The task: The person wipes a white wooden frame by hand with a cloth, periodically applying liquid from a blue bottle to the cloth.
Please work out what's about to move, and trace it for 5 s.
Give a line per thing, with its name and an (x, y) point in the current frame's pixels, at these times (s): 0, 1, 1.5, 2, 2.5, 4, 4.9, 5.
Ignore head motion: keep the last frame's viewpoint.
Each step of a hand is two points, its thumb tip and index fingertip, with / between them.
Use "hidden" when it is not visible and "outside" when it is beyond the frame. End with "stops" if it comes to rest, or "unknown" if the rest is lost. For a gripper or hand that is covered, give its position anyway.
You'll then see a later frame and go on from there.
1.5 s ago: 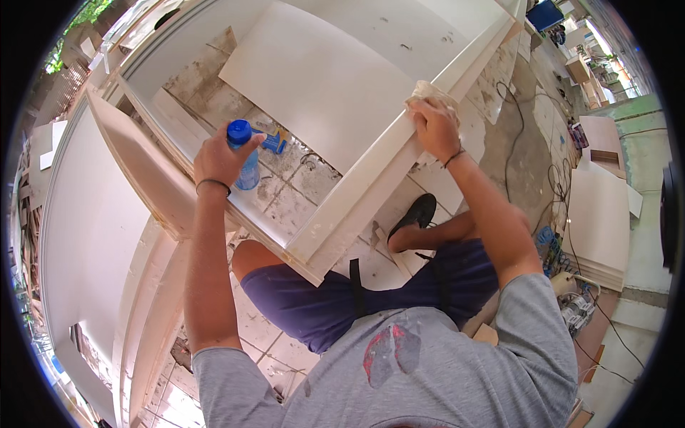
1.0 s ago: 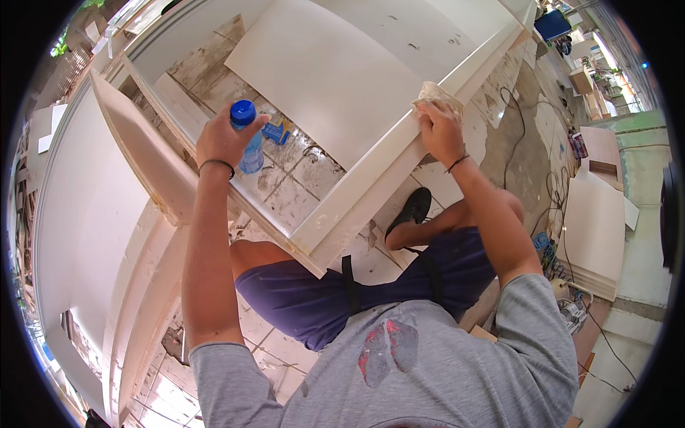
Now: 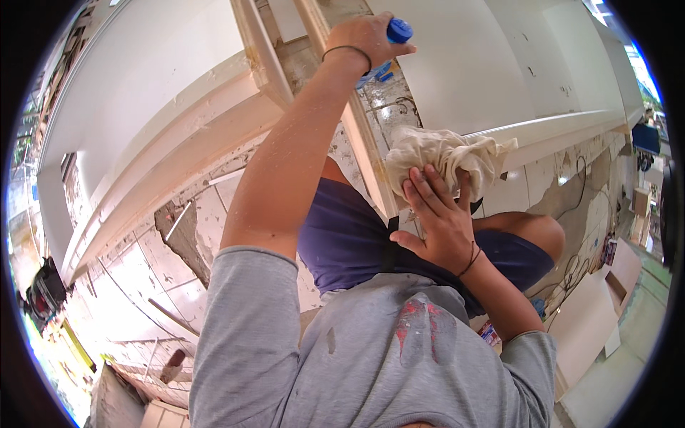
off-white cloth rag: (441, 160) (444, 159) (448, 154) (448, 162) (467, 142) (453, 156) stops
left hand: (413, 50)/(386, 23) (412, 46)/(385, 21) (406, 47)/(382, 25) (410, 48)/(383, 27) (409, 47)/(381, 27) (408, 37)/(378, 19) stops
right hand: (394, 234)/(408, 182) (373, 235)/(389, 176) (363, 211)/(388, 152) (370, 233)/(395, 175) (408, 186)/(432, 134) (412, 235)/(401, 180) (398, 243)/(392, 183) (382, 232)/(385, 167)

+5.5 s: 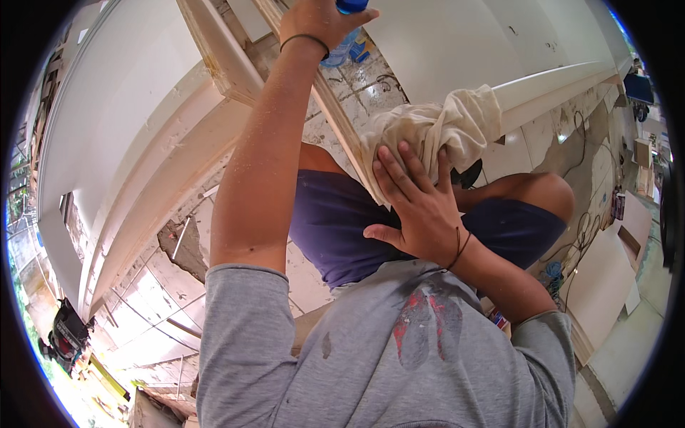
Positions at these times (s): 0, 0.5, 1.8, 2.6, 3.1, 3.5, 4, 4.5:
off-white cloth rag: (432, 132) (437, 123) (442, 146) (442, 135) (436, 135) (435, 132) (498, 112) (510, 109)
left hand: (371, 15)/(341, 0) (370, 12)/outside (372, 13)/outside (363, 11)/outside (368, 10)/outside (363, 9)/outside stops
right hand: (365, 230)/(376, 160) (356, 188)/(367, 125) (385, 199)/(376, 172) (401, 184)/(394, 157) (394, 181)/(382, 175) (415, 172)/(395, 166) (492, 126)/(488, 119) (494, 123)/(493, 113)

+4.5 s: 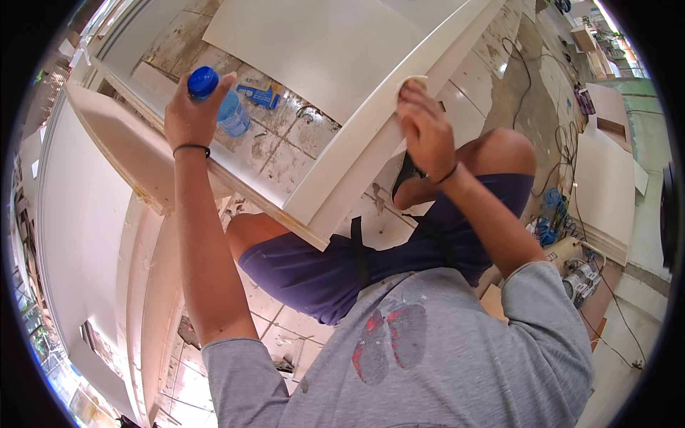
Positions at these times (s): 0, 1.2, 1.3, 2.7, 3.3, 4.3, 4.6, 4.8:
clear blue plastic bottle with blue cap: (222, 104) (216, 106) (216, 107) (225, 125) (222, 128) (230, 127) stops
off-white cloth rag: (414, 90) (382, 139) (402, 116) (437, 37) (431, 40) (387, 102) (379, 112) (372, 119)
left hand: (232, 75)/(204, 80) (224, 81)/(195, 87) (227, 82)/(197, 88) (230, 107)/(203, 108) (230, 104)/(202, 109) (242, 97)/(206, 100) stops
right hand: (405, 113)/(399, 104) (366, 184)/(347, 163) (387, 159)/(368, 139) (424, 62)/(410, 50) (412, 65)/(408, 54) (388, 117)/(380, 120) (384, 121)/(374, 124) (377, 129)/(367, 132)

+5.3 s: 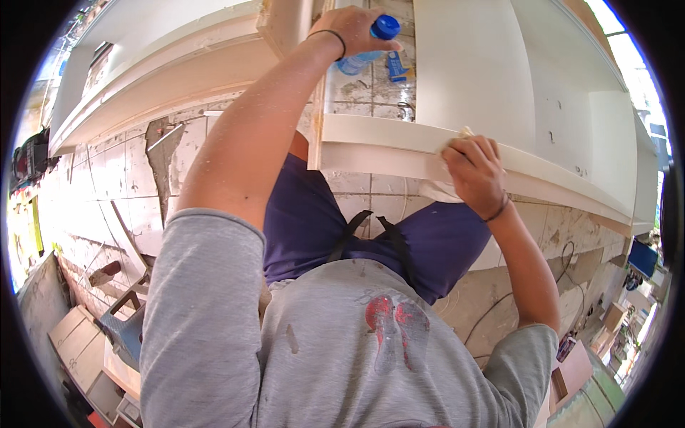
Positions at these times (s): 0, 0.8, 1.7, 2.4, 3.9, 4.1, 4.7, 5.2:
clear blue plastic bottle with blue cap: (365, 49) (358, 48) (358, 46) (350, 45) (364, 54) (370, 54) (367, 51) (368, 47)
off-white cloth rag: (452, 163) (496, 161) (547, 195) (542, 199) (364, 178) (368, 164) (428, 177) (383, 155)
left hand: (395, 48)/(376, 26) (384, 49)/(369, 25) (374, 47)/(361, 25) (366, 40)/(354, 16) (397, 59)/(380, 30) (403, 62)/(387, 33) (394, 53)/(377, 26) (397, 49)/(380, 25)
right hand: (451, 163)/(445, 154) (495, 157)/(498, 149) (528, 181)/(531, 178) (511, 163)/(524, 168) (368, 195)/(362, 186) (354, 186)/(349, 173) (437, 195)/(447, 169) (323, 176)/(328, 152)

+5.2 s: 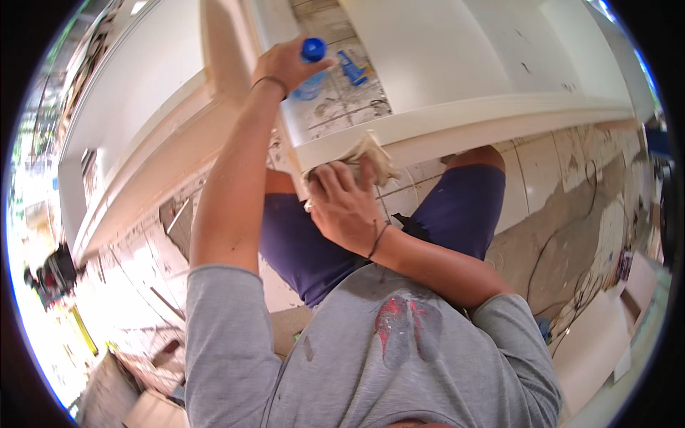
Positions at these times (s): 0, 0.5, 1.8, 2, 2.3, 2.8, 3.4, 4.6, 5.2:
off-white cloth rag: (362, 163) (489, 136) (531, 122) (499, 129) (529, 133) (416, 164) (346, 215) (562, 131) (530, 135)
left hand: (334, 63)/(310, 47) (318, 66)/(297, 53) (321, 69)/(301, 54) (314, 69)/(293, 55) (321, 66)/(301, 51) (337, 66)/(314, 53) (340, 66)/(315, 50) (310, 63)/(290, 52) (332, 64)/(314, 53)
right hand: (318, 203)/(312, 181) (470, 149)/(487, 126) (506, 92)/(535, 103) (432, 131)/(483, 110) (475, 103)/(515, 104) (384, 195)/(388, 168) (345, 220)/(338, 206) (547, 128)/(549, 124) (517, 146)/(515, 134)

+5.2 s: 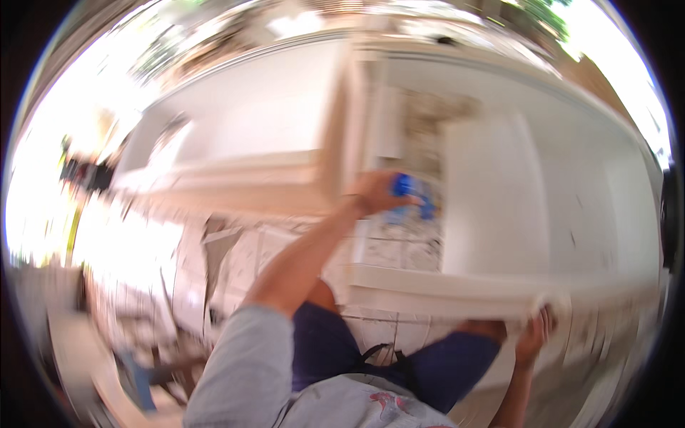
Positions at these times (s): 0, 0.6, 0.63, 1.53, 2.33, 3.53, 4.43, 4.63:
clear blue plastic bottle with blue cap: (397, 201) (387, 229) (395, 225) hidden hidden hidden (48, 281) (51, 272)
off-white cloth rag: (546, 310) (502, 313) (498, 316) hidden (33, 198) (45, 179) (56, 241) (59, 237)
left hand: (411, 203)/(401, 183) (413, 225)/(395, 201) (404, 238)/(386, 211) unknown
right hand: (530, 319)/(534, 308) (510, 313)/(506, 310) (503, 317)/(497, 315) unknown

